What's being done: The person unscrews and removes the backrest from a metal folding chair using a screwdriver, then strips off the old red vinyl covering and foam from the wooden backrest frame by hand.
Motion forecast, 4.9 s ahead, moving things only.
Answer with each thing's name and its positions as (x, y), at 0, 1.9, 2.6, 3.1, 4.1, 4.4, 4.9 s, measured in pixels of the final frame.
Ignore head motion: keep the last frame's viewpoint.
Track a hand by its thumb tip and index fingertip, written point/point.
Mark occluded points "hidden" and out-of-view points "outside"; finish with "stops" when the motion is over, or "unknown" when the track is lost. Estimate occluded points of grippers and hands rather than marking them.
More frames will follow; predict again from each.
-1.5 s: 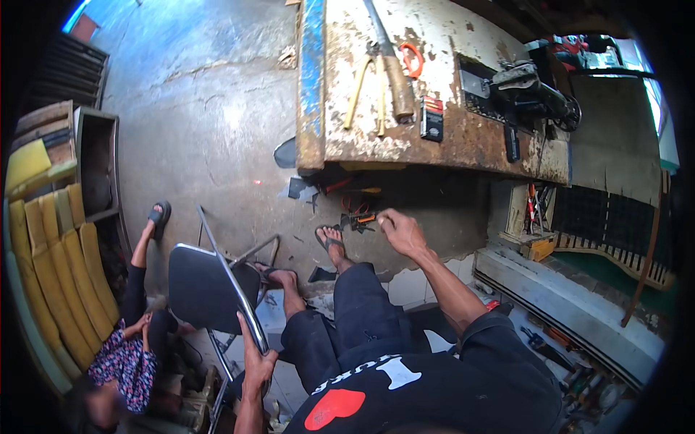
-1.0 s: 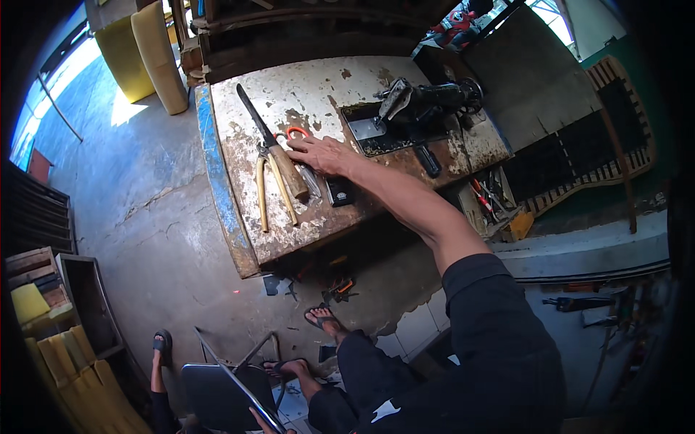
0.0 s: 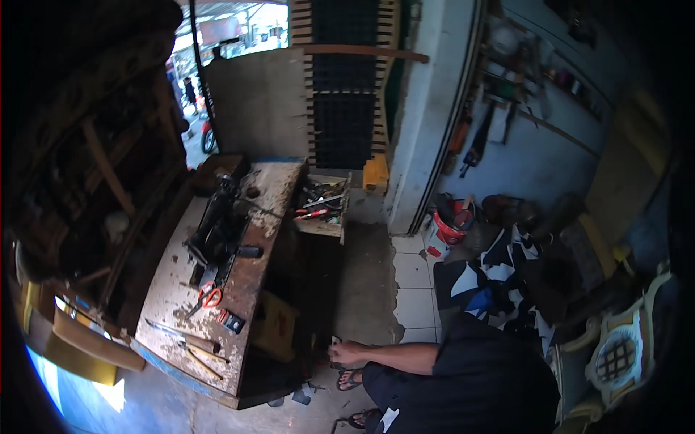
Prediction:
left hand: (333, 418)/(298, 407) (446, 246)/(433, 236) (446, 198)/(436, 195) (448, 187)/(442, 186) (398, 262)/(396, 265) (424, 322)/(419, 324) (486, 347)/(480, 351)
right hand: (331, 360)/(331, 355) (422, 307)/(421, 308) (449, 250)/(450, 254) (443, 268)/(445, 272) (446, 258)/(447, 262) (453, 240)/(454, 243) (421, 248)/(422, 250)

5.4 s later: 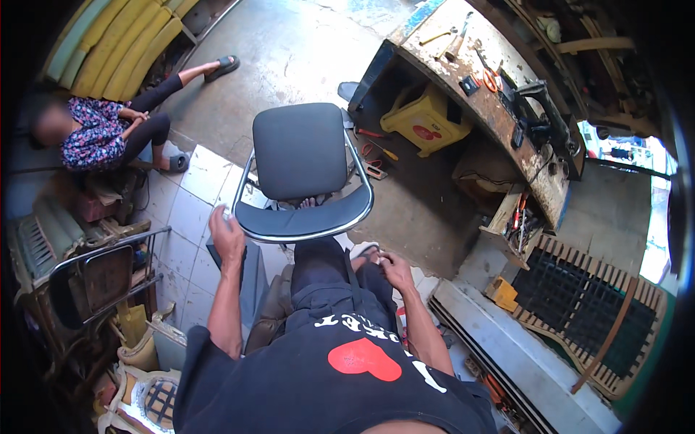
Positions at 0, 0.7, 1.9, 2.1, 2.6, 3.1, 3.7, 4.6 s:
metal folding chair with dark padded seat: (302, 168) (295, 160) (285, 131) (288, 117) (284, 122) (287, 119) (292, 122) (274, 153)
yellow-handled screwdriver: (386, 152) (386, 152) (384, 153) (384, 153) (333, 145) (327, 146) (328, 138) (330, 137)
left hand: (233, 217)/(228, 208) (268, 244)/(279, 217) (268, 152)/(261, 145) (282, 123)/(275, 116) (283, 117)/(276, 110) (287, 113)/(279, 106) (286, 112)/(277, 102) (311, 133)/(314, 128)
right hand: (383, 258)/(380, 255) (348, 203)/(353, 201) (388, 161)/(391, 155) (388, 160)/(390, 157) (340, 151)/(341, 138) (332, 153)/(334, 140) (335, 151)/(333, 136) (336, 147)/(337, 136)

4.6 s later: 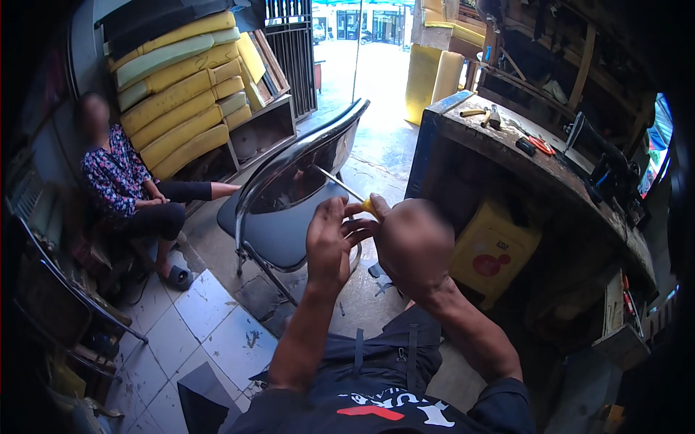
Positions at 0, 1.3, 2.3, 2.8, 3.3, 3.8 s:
yellow-handled screwdriver: (367, 204) (368, 206) (367, 233) (315, 258) (313, 262) (307, 262)
left hand: (336, 201)/(343, 200) (332, 175)/(337, 170) (323, 193)/(337, 191) (286, 214)/(300, 211) (289, 215)/(303, 212) (282, 212)/(303, 209)
right hand: (378, 222)/(379, 196) (395, 239)/(399, 222) (380, 264)/(389, 241) (330, 293)/(338, 267) (326, 298)/(335, 269) (313, 288)/(313, 264)

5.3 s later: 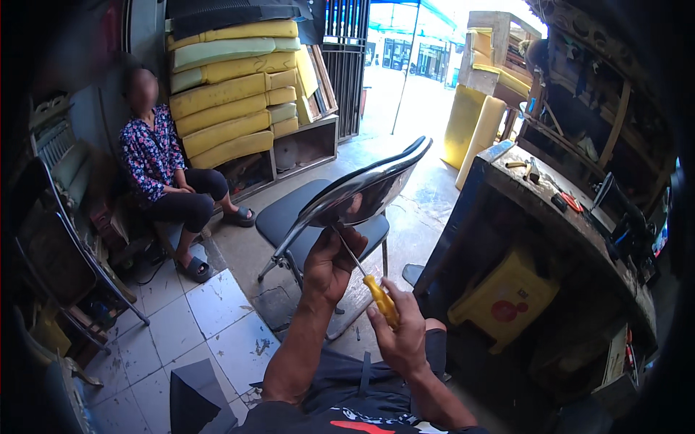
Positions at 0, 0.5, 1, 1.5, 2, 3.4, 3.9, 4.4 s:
metal folding chair with dark padded seat: (320, 222) (320, 222) (332, 234) (300, 228) (302, 228) (320, 227) (317, 228) (324, 233)
yellow-handled screwdriver: (368, 280) (365, 280) (398, 277) (416, 255) (399, 216) (400, 212) (409, 198) (406, 201)
left hand: (333, 234)/(338, 222) (330, 227)/(343, 224) (315, 183)/(316, 199) (219, 182)/(209, 173) (198, 176)/(205, 175) (359, 144)/(341, 157) stops
right hand: (373, 311)/(380, 286) (374, 313)/(376, 284) (399, 310)/(407, 285) (424, 273)/(421, 258) (409, 232)/(406, 216) (413, 225)/(401, 219) (415, 214)/(425, 196) (405, 212)/(404, 203)

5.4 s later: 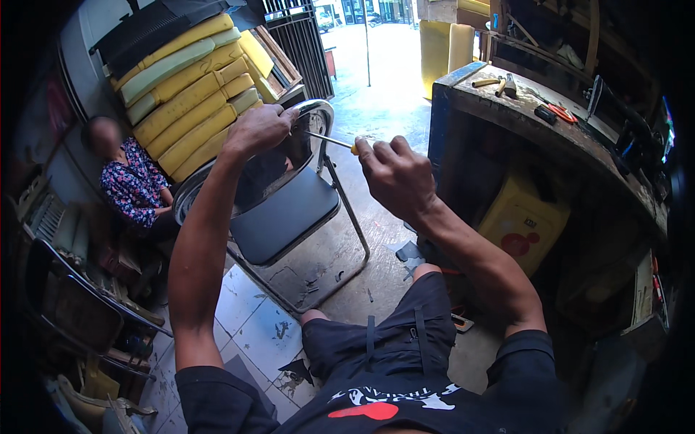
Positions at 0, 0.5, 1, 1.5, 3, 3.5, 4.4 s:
yellow-handled screwdriver: (354, 148) (353, 148) (354, 160) (348, 161) (352, 148) (357, 142) (359, 159)
left hand: (296, 110)/(280, 127) (305, 111)/(284, 129) (309, 117)/(286, 132) (307, 123)/(289, 131) (307, 122)/(294, 123) stops
right hand: (366, 158)/(360, 142) (356, 162)/(353, 146) (354, 167)/(358, 159) (354, 161)/(352, 165) (357, 157)/(359, 140) (368, 152)/(361, 139) (365, 165)/(363, 156)

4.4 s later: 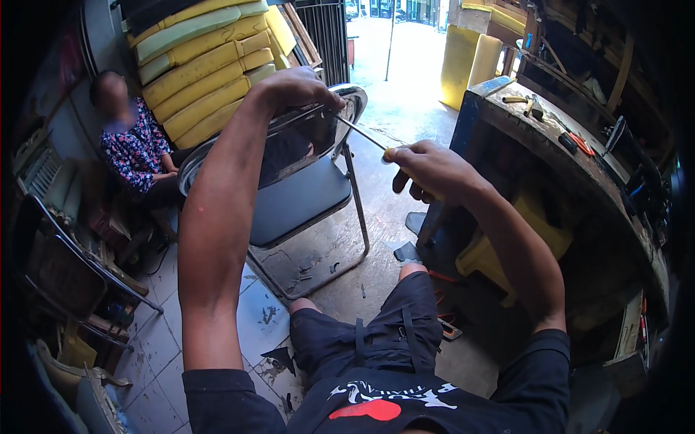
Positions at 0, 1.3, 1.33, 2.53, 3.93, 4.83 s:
metal folding chair with dark padded seat: (295, 197) (296, 195) (297, 196) (293, 195) (307, 184) (301, 184)
yellow-handled screwdriver: (387, 152) (394, 141) (395, 141) (396, 134) (391, 151) (395, 146)
left hand: (338, 105)/(321, 105) (336, 107)/(323, 104) (336, 107)/(323, 104) (337, 105)/(319, 106) (343, 112)/(341, 110) (341, 112)/(333, 115)
right hand: (392, 159)/(390, 149) (395, 162)/(397, 132) (396, 162)/(399, 125) (410, 143)/(399, 128) (394, 153)/(391, 148) (401, 155)/(385, 147)

